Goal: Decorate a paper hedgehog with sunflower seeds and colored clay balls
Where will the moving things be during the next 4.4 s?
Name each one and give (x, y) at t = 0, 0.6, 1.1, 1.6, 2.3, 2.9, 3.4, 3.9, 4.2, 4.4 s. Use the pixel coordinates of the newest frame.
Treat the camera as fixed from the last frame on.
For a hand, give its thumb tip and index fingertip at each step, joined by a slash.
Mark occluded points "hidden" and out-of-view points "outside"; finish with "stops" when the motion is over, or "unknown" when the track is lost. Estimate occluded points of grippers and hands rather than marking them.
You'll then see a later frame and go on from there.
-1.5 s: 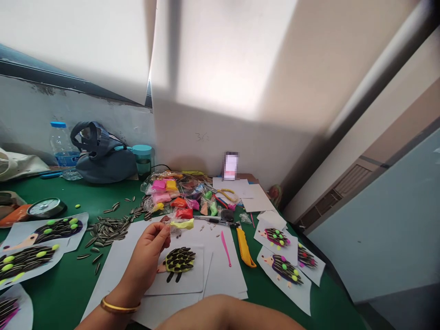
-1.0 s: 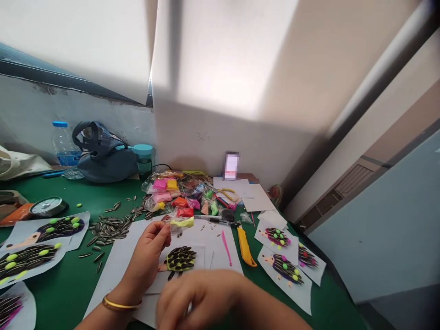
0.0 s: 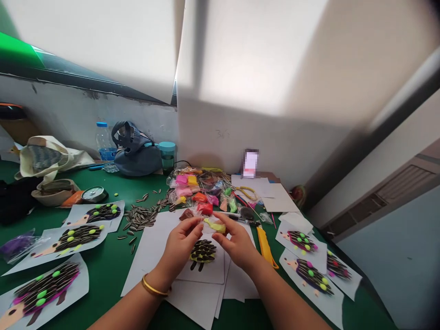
left hand: (204, 226)/(203, 220) (206, 228)/(210, 224) (206, 228)/(207, 224) (207, 231)/(208, 226) (209, 233)/(213, 228) (206, 227)/(207, 225) (211, 234)/(210, 222) (207, 227)/(206, 224) (203, 225)/(201, 228) (206, 226)/(204, 230)
right hand: (213, 235)/(212, 213) (215, 231)/(211, 224) (214, 232)/(210, 223) (217, 229)/(212, 219) (214, 234)/(210, 220) (216, 233)/(212, 224) (219, 230)/(218, 229) (219, 228)/(220, 232) (219, 229)/(218, 219) (216, 232)/(214, 226)

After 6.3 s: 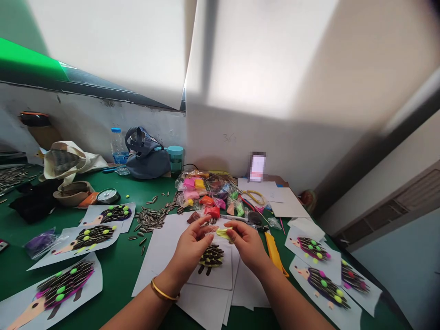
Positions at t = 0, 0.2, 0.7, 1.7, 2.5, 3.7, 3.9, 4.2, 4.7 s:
left hand: (217, 234)/(211, 216) (217, 233)/(210, 214) (212, 230)/(208, 215) (217, 237)/(209, 213) (218, 235)/(204, 210) (211, 228)/(210, 217) (213, 229)/(206, 211) (210, 228)/(205, 212) (215, 231)/(213, 225)
right hand: (227, 230)/(224, 228) (228, 228)/(224, 228) (223, 242)/(221, 231) (226, 234)/(223, 232) (226, 230)/(226, 236) (223, 237)/(227, 245) (224, 237)/(221, 221) (225, 238)/(219, 226) (229, 230)/(225, 219)

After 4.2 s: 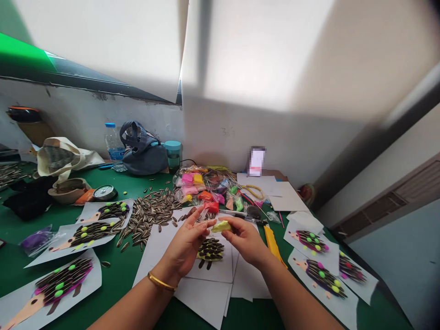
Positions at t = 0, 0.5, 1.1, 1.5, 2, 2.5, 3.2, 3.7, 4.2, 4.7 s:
yellow clay piece: (221, 226) (224, 221) (217, 231) (221, 231) (214, 227) (215, 220) (217, 221) (208, 215) (204, 210) (200, 206)
small clear plastic bag: (218, 225) (219, 222) (217, 233) (221, 235) (217, 230) (213, 226) (214, 226) (206, 221) (203, 217) (199, 213)
red and yellow scissors: (250, 192) (250, 192) (250, 192) (250, 192) (250, 192) (250, 192) (248, 191) (245, 192) (242, 191) (255, 173)
left hand: (209, 222)/(203, 207) (213, 226)/(211, 220) (214, 238)/(213, 244) (215, 238)/(212, 249) (218, 240)/(215, 247) (214, 233)/(212, 233) (212, 234)/(212, 234) (208, 226)/(204, 225) (204, 223)/(200, 220) (200, 219)/(197, 215)
right hand: (223, 232)/(217, 221) (227, 224)/(223, 213) (219, 235)/(222, 240) (225, 239)/(230, 248) (227, 236)/(225, 240) (254, 199)/(253, 199) (253, 203)/(255, 204) (250, 197)/(250, 191) (248, 199)/(246, 185) (260, 180)/(261, 168)

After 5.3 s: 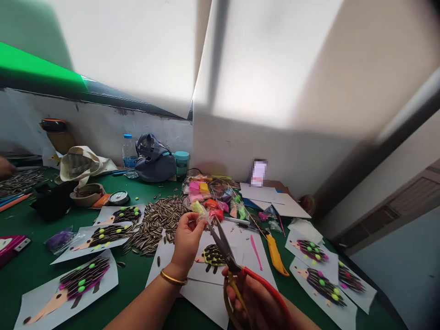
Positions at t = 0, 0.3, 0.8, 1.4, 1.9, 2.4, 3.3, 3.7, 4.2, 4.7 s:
yellow clay piece: (199, 209) (200, 210) (201, 212) (209, 217) (221, 225) (223, 224) (219, 231) (219, 227) (220, 225) (220, 231)
small clear plastic bag: (202, 214) (204, 214) (205, 216) (210, 220) (219, 228) (221, 227) (219, 234) (216, 226) (219, 226) (221, 232)
red and yellow scissors: (237, 272) (234, 265) (238, 260) (259, 214) (266, 218) stops
left hand: (205, 219)/(198, 216) (209, 222)/(202, 220) (209, 223)/(204, 224) (211, 223)/(207, 227) (216, 230)/(217, 234) (210, 225)/(213, 229) (215, 231)/(216, 234) (206, 219)/(203, 224) (217, 232)/(217, 227) (215, 232)/(224, 223)
right hand: (243, 276)/(228, 279) (240, 260)/(223, 269) (244, 252)/(228, 263) (262, 213)/(261, 208) (217, 237)/(227, 237) (230, 231)/(231, 239) (227, 234)/(229, 245) (227, 228)/(227, 236) (228, 230)/(227, 238) (223, 234)/(223, 236)

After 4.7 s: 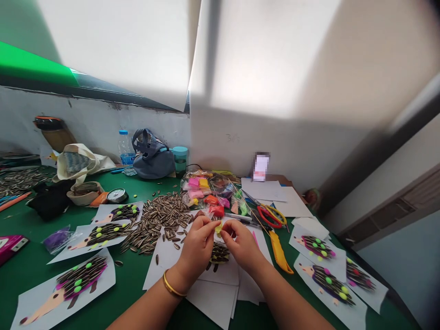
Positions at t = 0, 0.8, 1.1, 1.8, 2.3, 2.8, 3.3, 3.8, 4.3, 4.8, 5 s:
yellow clay piece: (219, 228) (220, 223) (219, 222) (218, 229) (222, 228) (225, 229) (221, 229) (221, 238) (222, 233) (219, 226) (215, 228)
small clear plastic bag: (220, 229) (216, 223) (220, 224) (218, 231) (221, 233) (223, 233) (221, 234) (221, 234) (222, 238) (219, 223) (221, 226)
left hand: (213, 230)/(223, 221) (217, 226)/(208, 216) (219, 227)/(210, 230) (214, 226)/(210, 231) (213, 227)/(215, 233) (217, 227)/(218, 236) (215, 228)/(217, 223) (217, 229)/(219, 231) (214, 224)/(217, 226) (218, 232)/(214, 217) (222, 232)/(220, 221)
right hand: (223, 232)/(223, 233) (227, 226)/(227, 230) (229, 223)/(230, 229) (226, 225)/(227, 232) (229, 224)/(228, 228) (229, 223)/(230, 229) (228, 226)/(228, 229) (229, 226)/(229, 230) (227, 228)/(224, 231) (228, 225)/(226, 227) (225, 228)/(222, 229)

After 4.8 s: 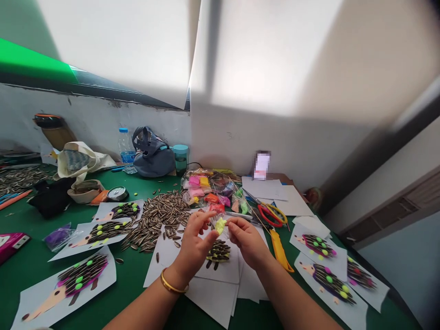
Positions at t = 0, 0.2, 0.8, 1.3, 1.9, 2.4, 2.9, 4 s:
yellow clay piece: (220, 225) (216, 227) (218, 222) (219, 225) (218, 227) (218, 226) (212, 226) (206, 228)
left hand: (219, 230)/(215, 215) (223, 230)/(221, 220) (218, 224)/(218, 218) (222, 228)/(221, 221) (222, 230)/(219, 223) (220, 228)/(221, 221) (221, 228)/(219, 223) (219, 225)/(213, 232)
right hand: (229, 224)/(227, 225) (226, 227)/(223, 228) (228, 225)/(224, 222) (230, 220)/(225, 226) (223, 230)/(226, 232) (226, 228)/(220, 226) (226, 229)/(220, 227) (225, 230)/(222, 233)

